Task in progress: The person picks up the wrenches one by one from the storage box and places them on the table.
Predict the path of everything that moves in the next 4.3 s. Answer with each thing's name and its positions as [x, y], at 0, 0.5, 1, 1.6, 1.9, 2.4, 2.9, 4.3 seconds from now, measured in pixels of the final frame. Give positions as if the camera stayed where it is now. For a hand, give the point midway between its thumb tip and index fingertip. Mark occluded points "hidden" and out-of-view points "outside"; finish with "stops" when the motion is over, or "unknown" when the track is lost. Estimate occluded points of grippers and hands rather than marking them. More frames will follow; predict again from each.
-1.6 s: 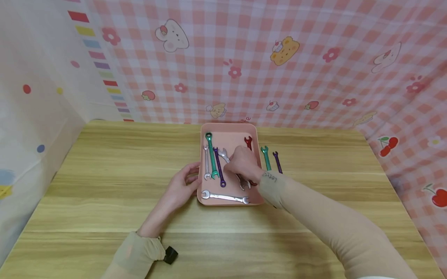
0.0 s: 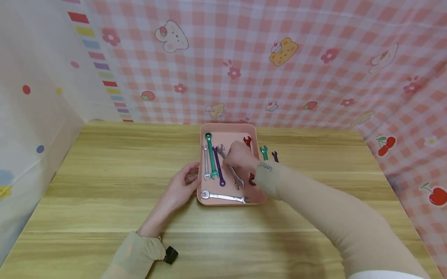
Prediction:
large silver open-ended wrench: [230, 167] [230, 156] [254, 151] [289, 160] [294, 162] [294, 170] [292, 173] [289, 170]
right hand: [223, 160] [225, 149] [248, 141] [283, 147] [286, 151] [285, 161] stops

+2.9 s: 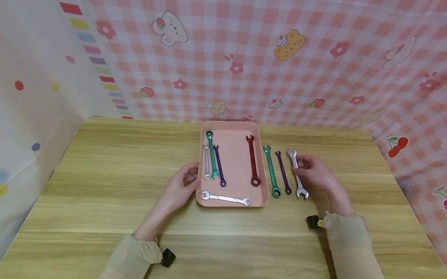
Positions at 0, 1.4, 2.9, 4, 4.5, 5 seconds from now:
right hand: [288, 163] [288, 163] [267, 148] [215, 152] [212, 158] [212, 163]

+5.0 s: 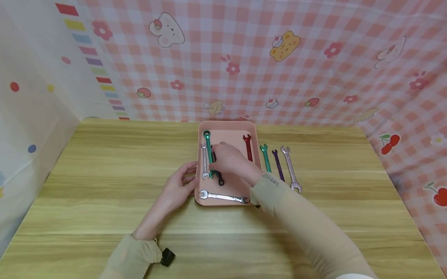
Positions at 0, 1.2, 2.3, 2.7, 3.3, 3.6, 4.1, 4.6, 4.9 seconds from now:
purple combination wrench: [217, 165] [220, 161] [223, 156] [222, 152] [227, 140] [247, 142] [282, 156] [303, 157] [308, 163]
right hand: [210, 162] [214, 154] [214, 149] [216, 142] [222, 127] [242, 129] [278, 142] [298, 145] [301, 151]

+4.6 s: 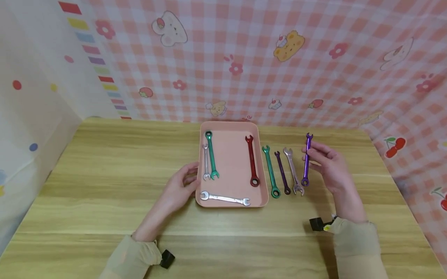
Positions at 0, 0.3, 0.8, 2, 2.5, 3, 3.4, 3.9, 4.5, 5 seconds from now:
purple combination wrench: [307, 159] [311, 165] [308, 171] [306, 174] [306, 174] [311, 178] stops
right hand: [301, 147] [305, 153] [301, 160] [298, 162] [298, 161] [285, 149] [273, 149] [253, 147] [218, 133] [208, 136]

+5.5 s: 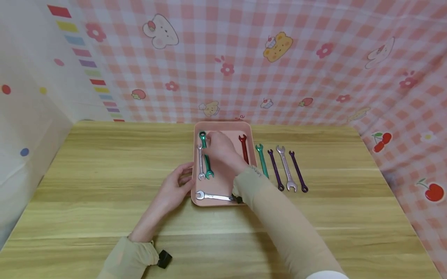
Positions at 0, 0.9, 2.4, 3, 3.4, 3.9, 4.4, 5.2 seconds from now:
green combination wrench: [206, 155] [210, 153] [216, 140] [253, 143] [282, 154] [306, 156] [314, 161] [310, 169]
right hand: [203, 145] [206, 144] [210, 133] [248, 133] [275, 142] [297, 145] [305, 150] [302, 159]

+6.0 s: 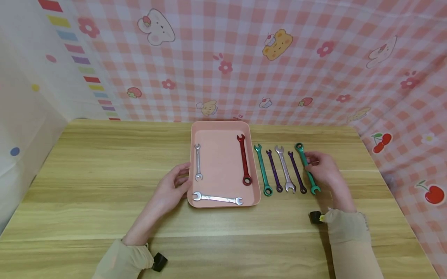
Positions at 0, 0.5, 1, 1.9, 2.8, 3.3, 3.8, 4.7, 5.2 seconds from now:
right hand: [300, 160] [300, 160] [300, 161] [299, 154] [267, 153] [244, 159] [207, 171] [202, 195] [203, 191]

